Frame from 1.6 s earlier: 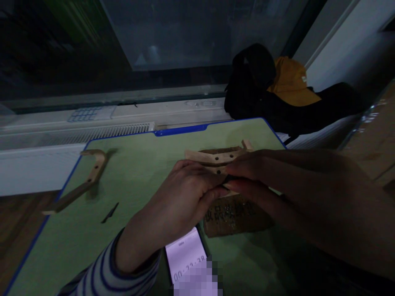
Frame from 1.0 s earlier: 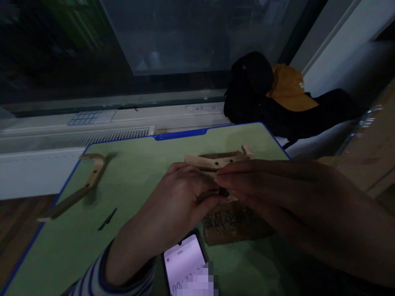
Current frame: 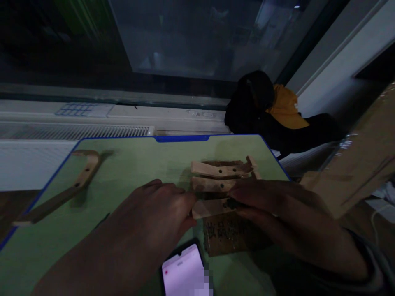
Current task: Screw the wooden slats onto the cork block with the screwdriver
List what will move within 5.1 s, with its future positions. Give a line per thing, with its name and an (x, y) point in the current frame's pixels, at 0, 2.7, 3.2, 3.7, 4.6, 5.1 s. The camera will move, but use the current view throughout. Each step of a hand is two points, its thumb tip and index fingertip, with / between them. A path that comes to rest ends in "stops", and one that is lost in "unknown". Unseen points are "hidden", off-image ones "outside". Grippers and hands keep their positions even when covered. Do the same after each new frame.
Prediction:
small black screwdriver: (232, 202) (242, 199) (237, 199) (237, 199) (243, 201) (243, 199)
small dark screw: (225, 206) (232, 192) (226, 210) (225, 217) (227, 213) (226, 213)
left hand: (193, 214)/(193, 219) (188, 220)/(200, 172) (196, 218)/(202, 185) (197, 217)/(204, 183) stops
right hand: (245, 212)/(236, 198) (265, 219)/(239, 203) (243, 204)/(229, 189) (242, 208)/(223, 181) (239, 211)/(232, 191) (242, 210)/(235, 189)

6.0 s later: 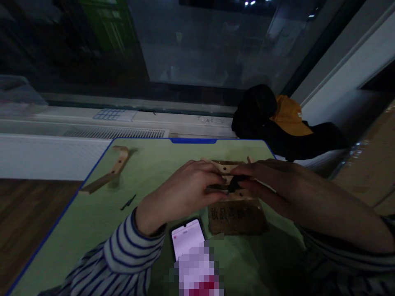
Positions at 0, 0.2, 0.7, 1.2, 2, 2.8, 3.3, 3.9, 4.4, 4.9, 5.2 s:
small black screwdriver: (236, 183) (239, 186) (244, 191) (239, 199) (235, 196) (242, 190) (242, 190) (240, 189) (235, 192) stops
left hand: (228, 197)/(231, 190) (237, 197)/(235, 191) (239, 199)/(239, 194) (242, 201)/(241, 204) (242, 200)/(243, 197) (239, 199)/(237, 196) (236, 196)/(236, 199) (242, 197)/(239, 196) (240, 200)/(238, 194) (240, 198)/(237, 196) (237, 198)/(237, 196)
right hand: (247, 184)/(229, 169) (252, 188)/(234, 175) (252, 173)/(252, 177) (245, 170)/(239, 179) (233, 170)/(225, 176) (257, 198)/(235, 182) (253, 192)/(238, 183) (253, 197)/(230, 177) (245, 192)/(237, 184) (252, 193)/(232, 183) (243, 190)/(235, 181)

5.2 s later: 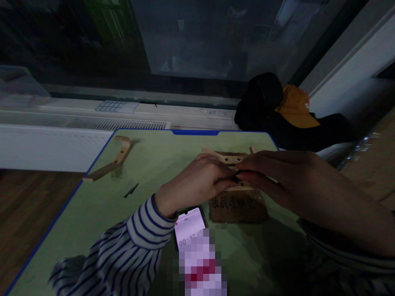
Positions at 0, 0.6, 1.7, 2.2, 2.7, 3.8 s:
small black screwdriver: (237, 178) (236, 175) (234, 176) (234, 176) (236, 177) (248, 175)
small dark screw: hidden hidden hidden hidden (225, 185) (232, 180)
left hand: (238, 186)/(238, 185) (236, 185)/(235, 185) (240, 184)/(238, 181) (236, 183)/(236, 186) (215, 178)/(218, 170) (208, 189)/(201, 163)
right hand: (244, 177)/(236, 168) (249, 177)/(231, 165) (245, 174)/(234, 166) (249, 177)/(234, 169) (248, 177)/(235, 167) (252, 182)/(240, 163)

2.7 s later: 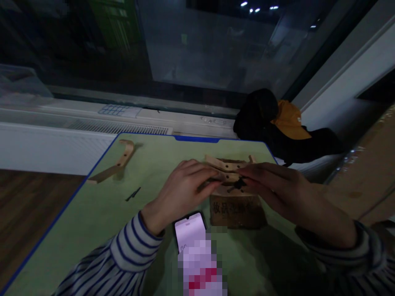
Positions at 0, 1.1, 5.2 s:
small black screwdriver: (239, 183) (249, 182) (244, 175)
small dark screw: (229, 191) (235, 186) (240, 172)
left hand: (219, 184)/(221, 176) (210, 194)/(204, 169) (207, 194)/(210, 183)
right hand: (250, 184)/(238, 173) (253, 188)/(242, 170) (257, 190)/(243, 178)

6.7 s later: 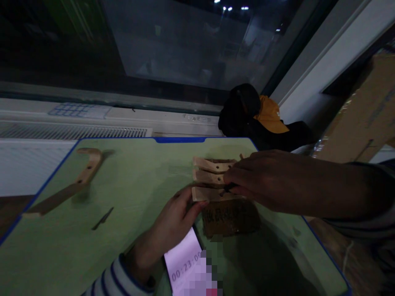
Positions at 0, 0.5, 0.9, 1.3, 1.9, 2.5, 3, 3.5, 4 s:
small black screwdriver: (230, 187) (235, 184) (233, 186) (231, 185) (239, 186) (237, 187) (234, 187) hidden hidden
left hand: (205, 200)/(209, 191) (205, 200)/(206, 193) (205, 200)/(207, 193) (206, 201)/(208, 192) (206, 201)/(208, 193) (203, 205)/(204, 191) (220, 199)/(219, 187) (225, 188)/(228, 185) (226, 190)/(229, 189)
right hand: (237, 186)/(224, 184) (234, 183)/(234, 177) (234, 191)/(217, 180) (232, 186)/(228, 182) (239, 191)/(222, 175) (238, 188)/(226, 181) (240, 183)/(226, 173) (238, 185)/(225, 175) (234, 185)/(224, 177)

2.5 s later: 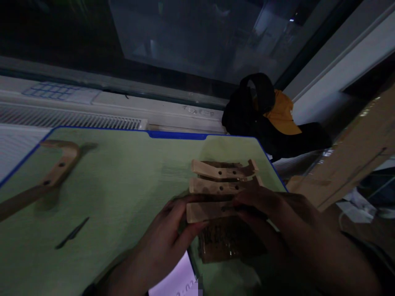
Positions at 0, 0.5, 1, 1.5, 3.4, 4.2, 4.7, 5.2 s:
small dark screw: (225, 208) (237, 220) hidden hidden hidden hidden hidden hidden
left hand: (199, 221)/(203, 203) (223, 220)/(222, 206) (230, 205)/(233, 202) (231, 209)/(235, 207) (236, 211)/(239, 212) (229, 206)/(231, 216) (226, 208)/(220, 226) (230, 210)/(238, 211)
right hand: (249, 211)/(234, 201) (254, 209)/(234, 190) (253, 214)/(234, 196) (248, 215)/(232, 199) (263, 223)/(241, 216) (259, 218)/(239, 212) (254, 222)/(237, 209) unknown

